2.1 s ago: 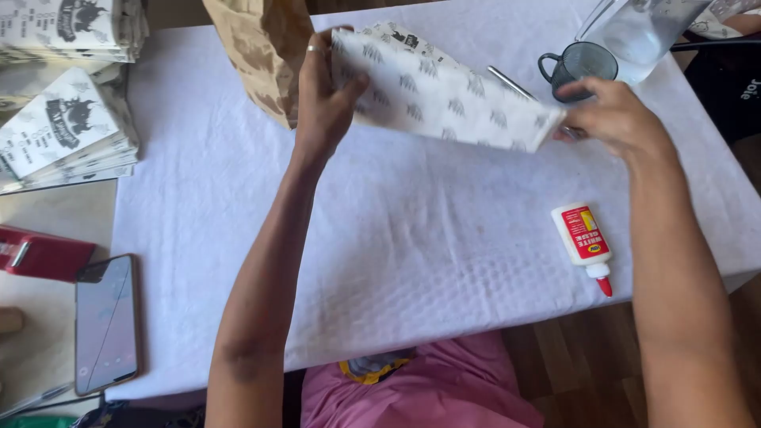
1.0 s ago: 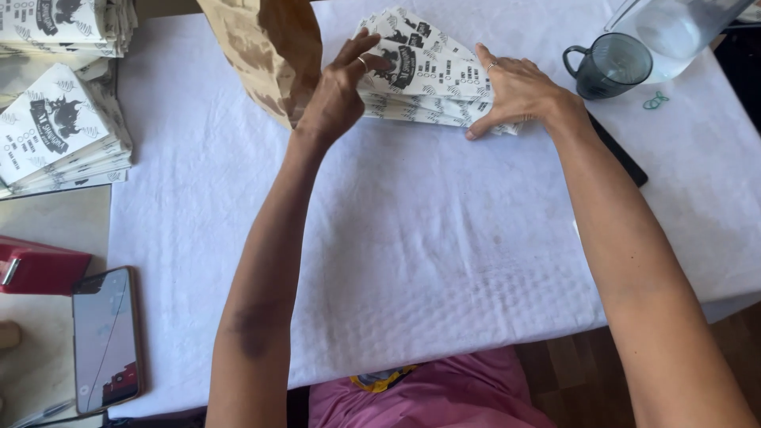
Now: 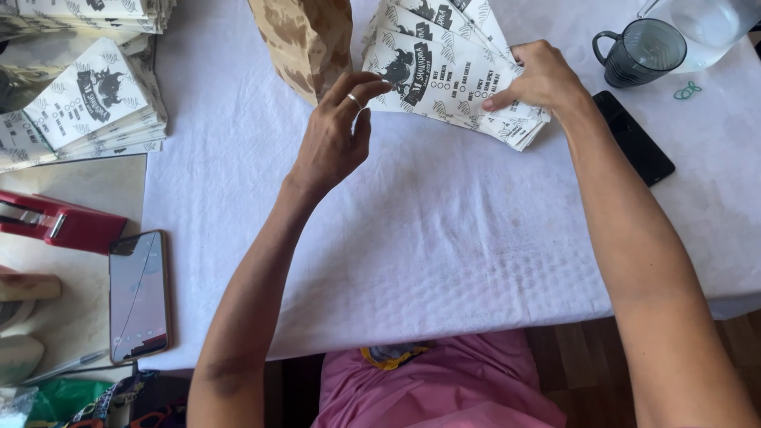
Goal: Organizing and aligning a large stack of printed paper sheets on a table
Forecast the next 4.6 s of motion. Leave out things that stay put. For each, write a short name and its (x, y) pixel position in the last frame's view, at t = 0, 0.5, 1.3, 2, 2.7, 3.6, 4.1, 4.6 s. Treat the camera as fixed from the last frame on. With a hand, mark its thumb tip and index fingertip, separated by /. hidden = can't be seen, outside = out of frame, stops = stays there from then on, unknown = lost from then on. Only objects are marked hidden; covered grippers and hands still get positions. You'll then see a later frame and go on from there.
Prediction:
large stack of printed paper sleeves: (446, 74) (388, 278) (406, 291) (404, 304) (419, 305) (481, 302) (503, 201) (487, 248)
left hand: (358, 109)/(388, 85) (364, 289)/(260, 185) (377, 301)/(320, 217) (363, 297)/(319, 223) (354, 295)/(323, 236) (409, 336)/(301, 234) (448, 214)/(433, 181) (458, 282)/(431, 177)
right hand: (483, 112)/(500, 85) (472, 254)/(479, 223) (464, 299)/(470, 209) (415, 351)/(437, 226) (410, 358)/(430, 214) (553, 250)/(504, 237) (506, 292)/(612, 252) (437, 308)/(467, 209)

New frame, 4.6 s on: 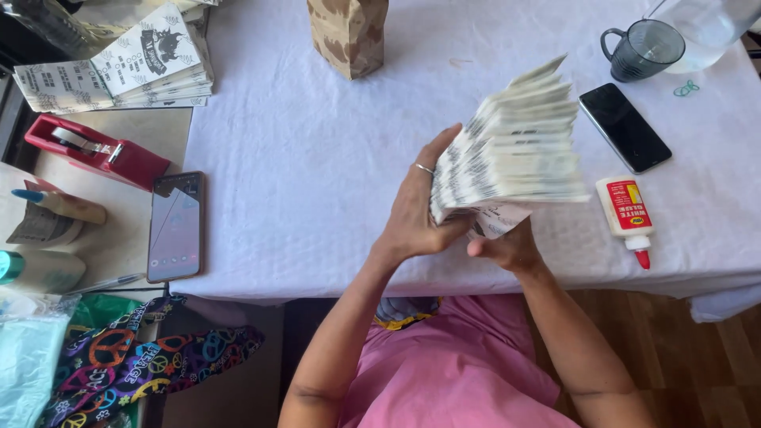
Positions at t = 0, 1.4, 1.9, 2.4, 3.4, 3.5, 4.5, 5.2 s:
large stack of printed paper sleeves: (505, 155) (500, 147) (487, 142) (484, 131) (490, 140) (489, 141) (490, 137) (491, 145)
left hand: (472, 219)/(456, 123) (478, 225)/(436, 111) (471, 221)/(426, 117) (467, 219)/(416, 125) (465, 226)/(422, 134) (465, 226)/(422, 134) stops
right hand: (449, 260)/(482, 172) (483, 254)/(488, 159) (560, 210)/(522, 187) (619, 248)/(611, 73) (585, 76)/(533, 13) (572, 66)/(534, 8) (515, 58)/(503, 24) (520, 77)/(531, 49)

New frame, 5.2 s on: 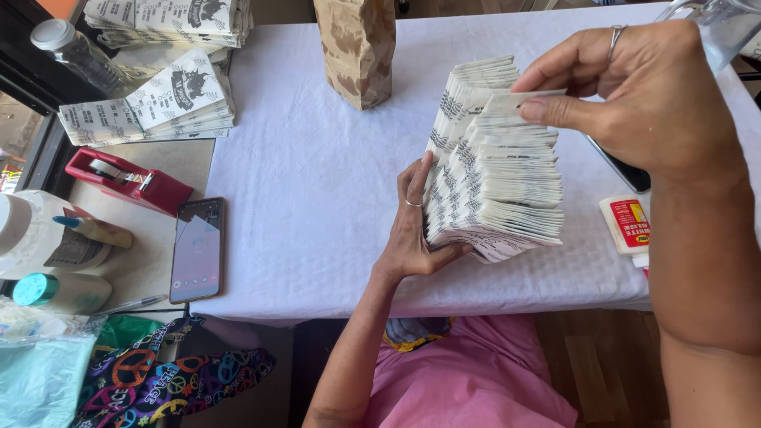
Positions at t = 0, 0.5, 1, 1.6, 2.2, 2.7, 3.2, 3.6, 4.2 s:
right hand: (513, 109)/(522, 84) (517, 92)/(517, 82) (525, 110)/(535, 85) (567, 140)/(534, 96) (463, 258)/(464, 227) (455, 265)/(454, 211) (457, 264)/(451, 231) (601, 199)/(563, 39) (516, 77)/(511, 67)

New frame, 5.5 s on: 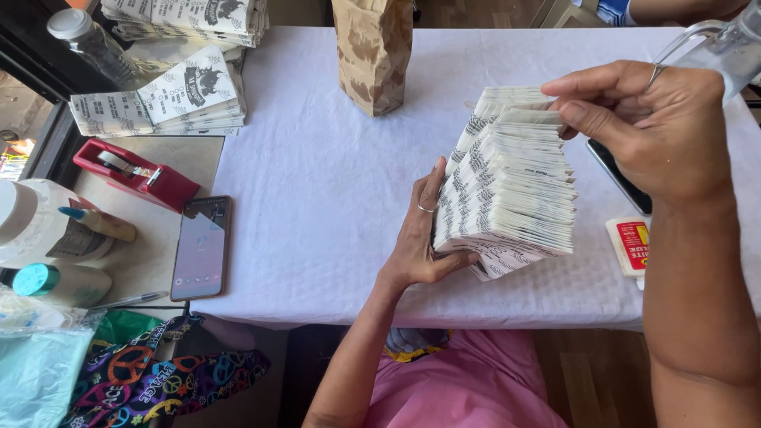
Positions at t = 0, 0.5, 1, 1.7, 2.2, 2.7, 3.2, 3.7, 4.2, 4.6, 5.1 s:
left hand: (476, 257)/(442, 163) (477, 256)/(441, 162) (476, 257)/(441, 162) (476, 256)/(438, 163) (479, 262)/(441, 163) (476, 256)/(435, 164) (475, 257)/(434, 161) (474, 253)/(431, 158) (472, 251)/(429, 156) stops
right hand: (550, 107)/(554, 88) (557, 97)/(566, 87) (559, 98)/(567, 95) (604, 156)/(584, 89) (481, 286)/(452, 214) (601, 230)/(586, 122) (561, 100)/(568, 107) (557, 106)/(570, 110) (546, 115)/(565, 97) (541, 112)/(549, 88) (602, 170)/(526, 122)

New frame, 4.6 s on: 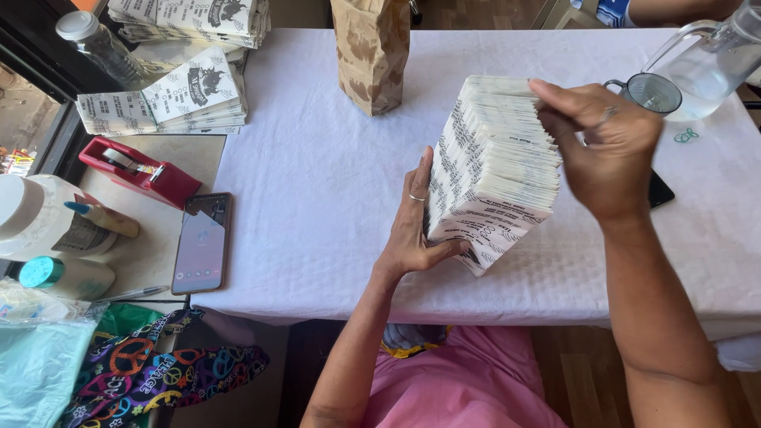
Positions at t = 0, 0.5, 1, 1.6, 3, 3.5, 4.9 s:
large stack of printed paper sleeves: (491, 175) (488, 169) (481, 144) (485, 150) stops
left hand: (467, 245)/(425, 152) (469, 249)/(421, 150) (462, 207)/(422, 147) (470, 214)/(428, 113) (473, 211)/(439, 124) stops
right hand: (534, 108)/(541, 83) (595, 164)/(521, 119) (465, 213)/(476, 179) (460, 232)/(470, 162) (537, 67)/(538, 59) (541, 78)/(540, 76) (556, 107)/(558, 85)

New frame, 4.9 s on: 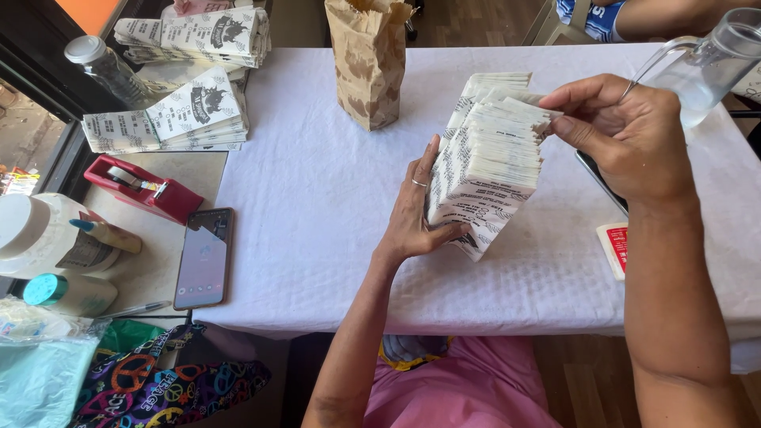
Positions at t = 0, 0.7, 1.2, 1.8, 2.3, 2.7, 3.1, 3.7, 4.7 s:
printed paper sleeve: (526, 113) (564, 105) (578, 118) (540, 79) (616, 109) (565, 64) hidden hidden hidden
left hand: (469, 228)/(434, 141) (467, 226)/(432, 141) (468, 228)/(429, 136) (471, 228)/(445, 155) (462, 222)/(430, 143) (463, 223)/(438, 150) (469, 227)/(424, 131) (468, 245)/(431, 148) (470, 244)/(433, 156)
right hand: (546, 122)/(548, 102) (557, 109)/(566, 96) (531, 153)/(543, 138) (513, 129)/(525, 124) (608, 103)/(624, 98) (556, 105)/(559, 112) (540, 200)/(497, 146) (458, 260)/(475, 191) (457, 252)/(456, 231)

